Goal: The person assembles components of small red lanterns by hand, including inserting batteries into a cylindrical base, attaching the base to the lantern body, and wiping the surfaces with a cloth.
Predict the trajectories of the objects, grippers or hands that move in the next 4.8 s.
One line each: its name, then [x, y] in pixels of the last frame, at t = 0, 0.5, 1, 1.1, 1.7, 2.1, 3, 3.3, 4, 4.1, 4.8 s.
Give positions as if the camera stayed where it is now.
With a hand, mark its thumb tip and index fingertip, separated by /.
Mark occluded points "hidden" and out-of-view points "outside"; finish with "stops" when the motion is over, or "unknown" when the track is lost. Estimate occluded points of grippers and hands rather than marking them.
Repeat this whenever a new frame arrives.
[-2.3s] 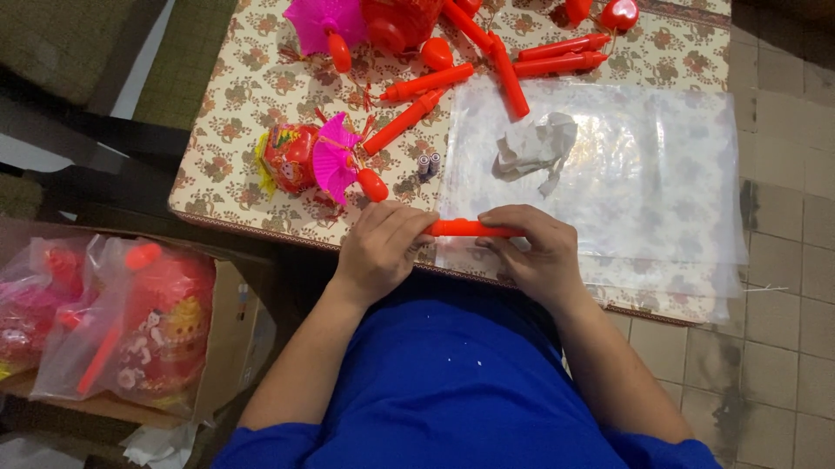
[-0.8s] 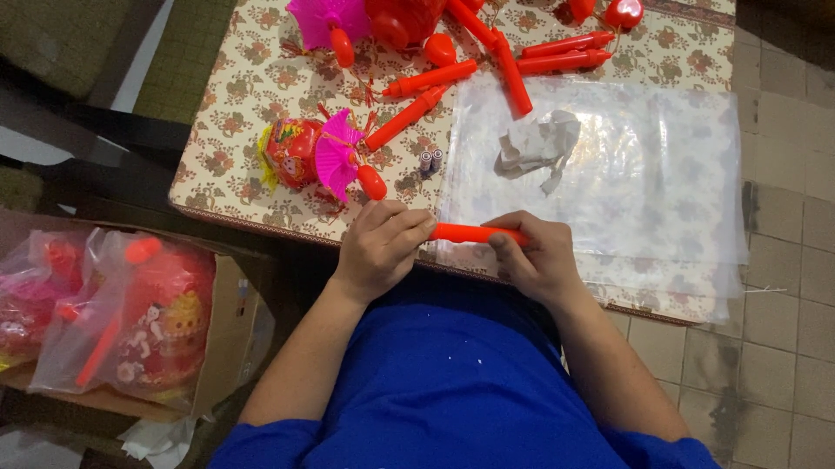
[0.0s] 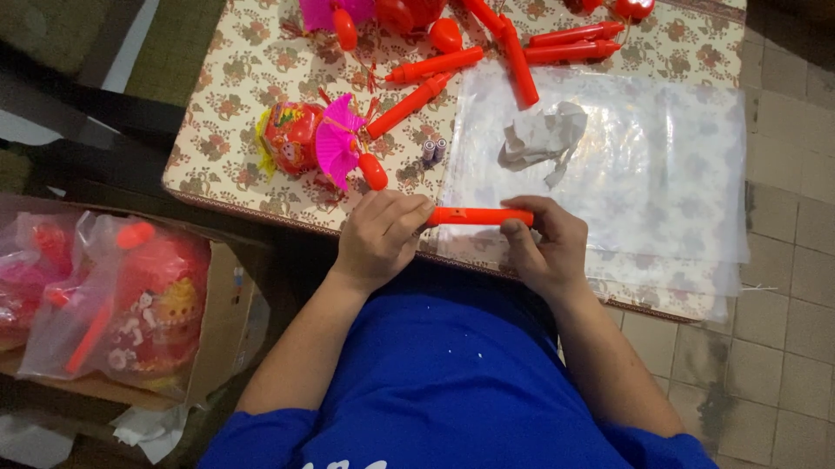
right hand: [510, 221]/[509, 204] [512, 214]/[511, 197] [509, 213]/[507, 205] [509, 212]/[508, 204] [498, 225]/[508, 199] [491, 227]/[496, 212] [493, 224]/[496, 212] [489, 230]/[494, 214] [490, 228]/[494, 211] stops

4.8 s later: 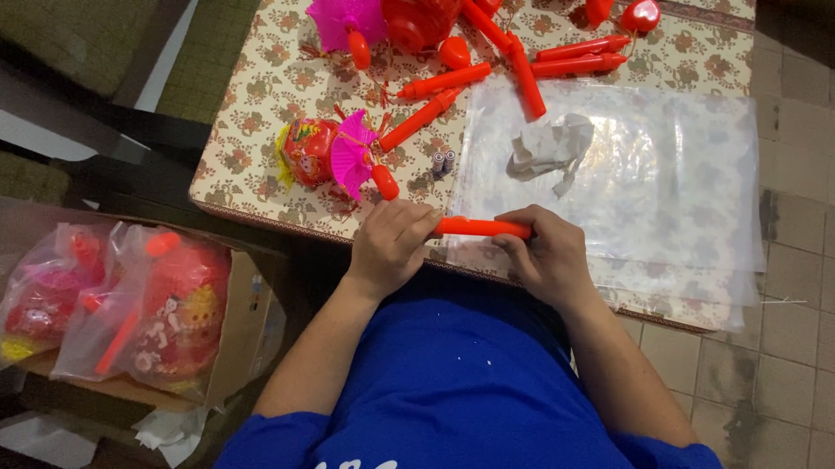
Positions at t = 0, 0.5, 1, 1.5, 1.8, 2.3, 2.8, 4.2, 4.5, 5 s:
red cylindrical lantern handle: [480, 228] [480, 231] [493, 213] [501, 217] [501, 220] [501, 220] hidden [504, 225] [508, 225] [516, 223]
small red lantern with pink umbrella top and heart: [324, 152] [324, 152] [324, 152] [347, 160] stops
crumpled white wiping cloth: [551, 147] [551, 147] [551, 147] [551, 147] [543, 150] [472, 209] [460, 212] [465, 225] [463, 222] [474, 226]
left hand: [442, 226]/[440, 216] [426, 223]/[442, 220] [444, 221]/[444, 206] [421, 211]/[427, 207] [426, 213]/[444, 204] [446, 219]/[451, 206] [439, 215]/[445, 215] [446, 216]/[448, 214] [440, 218]/[451, 217] [450, 216]/[451, 214]
right hand: [494, 231]/[501, 218] [498, 230]/[500, 226] [522, 217]/[522, 203] [545, 211]/[542, 207] [561, 150]/[573, 129] [484, 192]/[476, 185] [460, 223]/[466, 208] [463, 230]/[463, 209] [461, 225]/[471, 219] [470, 227]/[472, 215]

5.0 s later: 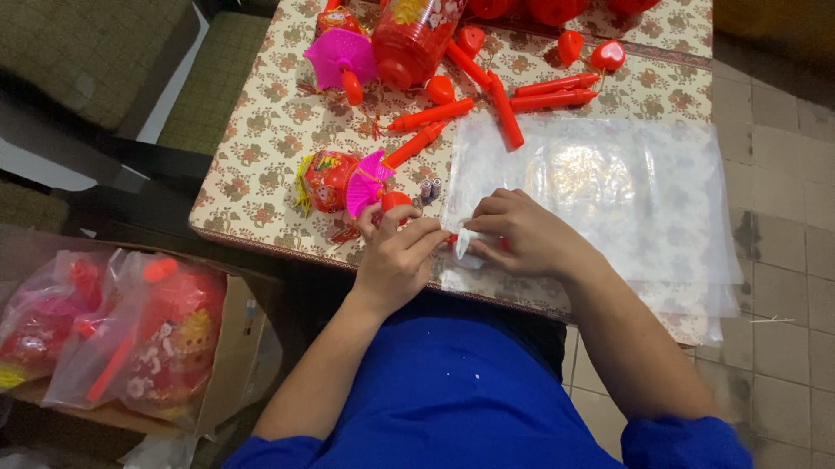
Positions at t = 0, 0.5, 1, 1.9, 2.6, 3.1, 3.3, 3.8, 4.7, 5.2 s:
red cylindrical lantern handle: [504, 242] hidden hidden hidden hidden hidden hidden hidden hidden [555, 202]
small red lantern with pink umbrella top and heart: [342, 182] [344, 182] [345, 182] [343, 183] [344, 182] [344, 183] [341, 182] [340, 182] [348, 188] [360, 200]
crumpled white wiping cloth: [466, 246] [458, 244] [457, 247] [454, 244] [453, 249] [460, 243] [461, 245] [455, 234] [464, 232] [475, 231]
left hand: [443, 237]/[444, 235] [443, 240]/[447, 240] [446, 240]/[447, 242] [443, 240]/[441, 237] [443, 249]/[455, 224] [436, 242]/[453, 223] [434, 238]/[452, 222] [430, 235]/[440, 234] [409, 245]/[404, 228] [376, 249]/[334, 168]
right hand: [463, 247]/[464, 236] [455, 249]/[464, 242] [456, 250]/[461, 243] [458, 244]/[451, 232] [455, 248]/[455, 238] [458, 243]/[460, 236] [462, 239]/[457, 232] [459, 233]/[456, 217] [469, 240]/[466, 232] [483, 231]/[480, 228]

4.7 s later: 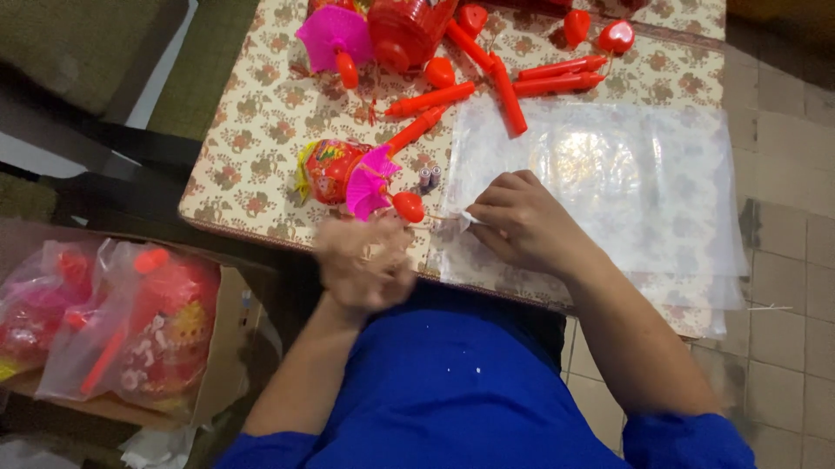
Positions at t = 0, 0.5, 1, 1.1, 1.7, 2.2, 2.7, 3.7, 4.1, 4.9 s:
red cylindrical lantern handle: hidden [560, 189] [544, 199] stops
small red lantern with pink umbrella top and heart: [343, 173] [357, 186] [370, 212] [369, 213] [372, 211] [388, 195] [387, 187] [383, 192] [392, 195] [386, 208]
crumpled white wiping cloth: [465, 219] [475, 218] [440, 207] [432, 220] [451, 213] [462, 202] [454, 217] [445, 214] [458, 213] [455, 210]
left hand: [408, 233]/[403, 216] [374, 237]/[329, 152] [375, 246]/[351, 176] [377, 248]/[352, 176] [377, 248]/[358, 178] [440, 256]/[425, 198] [439, 229]/[435, 212] [440, 229]/[429, 220] [441, 269]/[416, 230] [413, 230]/[376, 175]
right hand: [469, 228]/[466, 220] [484, 218]/[480, 215] [450, 212]/[443, 195] [429, 239]/[428, 202] [450, 222]/[447, 204] [456, 212]/[461, 214] [463, 223]/[439, 201] [453, 227]/[440, 204] [454, 232]/[452, 212] [458, 235]/[449, 210]

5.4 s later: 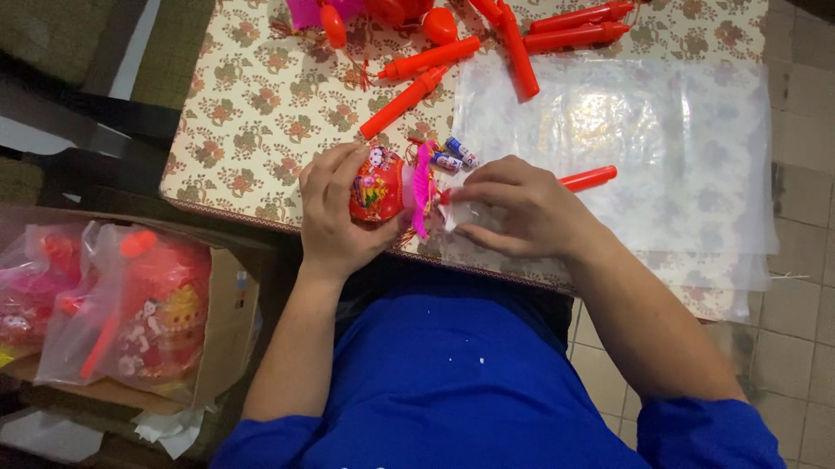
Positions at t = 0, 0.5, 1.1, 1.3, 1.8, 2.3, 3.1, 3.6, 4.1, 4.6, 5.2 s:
small red lantern with pink umbrella top and heart: [381, 185] [385, 189] [387, 187] [385, 187] [376, 178] [377, 176] [384, 161] [393, 156] [386, 160] [396, 151] [360, 152]
crumpled white wiping cloth: [455, 215] [468, 213] [486, 214] [485, 207] [497, 189] [475, 191] [474, 182] [474, 176] [482, 166] [463, 182] [467, 176]
left hand: [413, 209]/[365, 152] [415, 215]/[372, 155] [417, 211]/[376, 153] [415, 212]/[374, 154] [409, 198]/[361, 146] [410, 219]/[368, 167] [446, 219]/[453, 191] [449, 215]/[461, 185] [447, 225]/[460, 213] [430, 198]/[458, 191] [419, 193]/[423, 170]
right hand: [456, 228]/[452, 200] [455, 232]/[452, 192] [472, 182]/[463, 152] [475, 183]/[478, 172] [497, 196]/[478, 173] [464, 186]/[454, 167] [470, 194]/[452, 165] [468, 195]/[453, 156] [478, 183]/[462, 149] [459, 198]/[438, 158] [466, 182]/[455, 136]

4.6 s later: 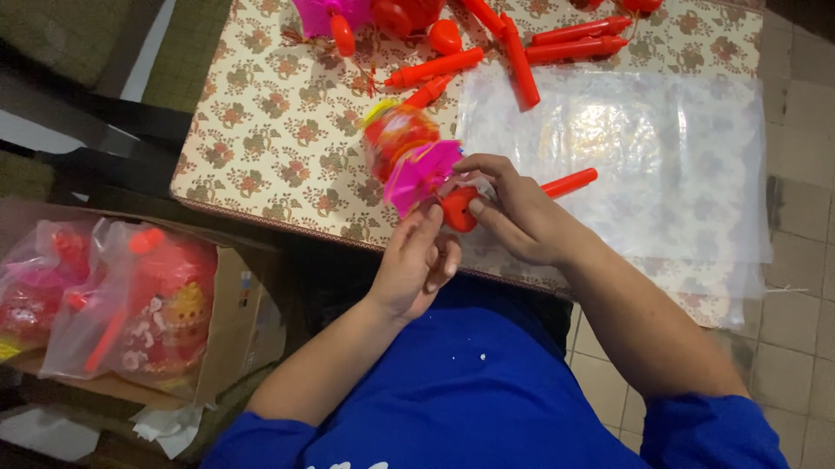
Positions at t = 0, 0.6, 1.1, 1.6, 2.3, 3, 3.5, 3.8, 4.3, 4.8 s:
small red lantern with pink umbrella top and heart: [407, 151] [371, 152] [370, 152] [376, 151] [381, 152] [379, 150] [379, 150] [378, 148] [381, 149] [392, 151]
crumpled white wiping cloth: [472, 182] [475, 177] [458, 166] [439, 197] [453, 171] [468, 159] [494, 152] [497, 158] [455, 179] [445, 204]
left hand: [439, 198]/[466, 192] [428, 193]/[432, 172] [428, 204]/[438, 193] [435, 202]/[440, 177] [436, 205]/[437, 174] [436, 200]/[437, 167] [433, 198]/[436, 162] [434, 200]/[433, 161] [430, 202]/[439, 176] [439, 213]/[443, 177]
right hand: [468, 198]/[448, 159] [474, 184]/[464, 138] [445, 233]/[413, 187] [444, 203]/[442, 197] [460, 173]/[460, 168] [469, 159]/[472, 158] [496, 140]/[497, 142] [495, 148]/[495, 147] [464, 186]/[461, 181] [448, 211]/[438, 199]

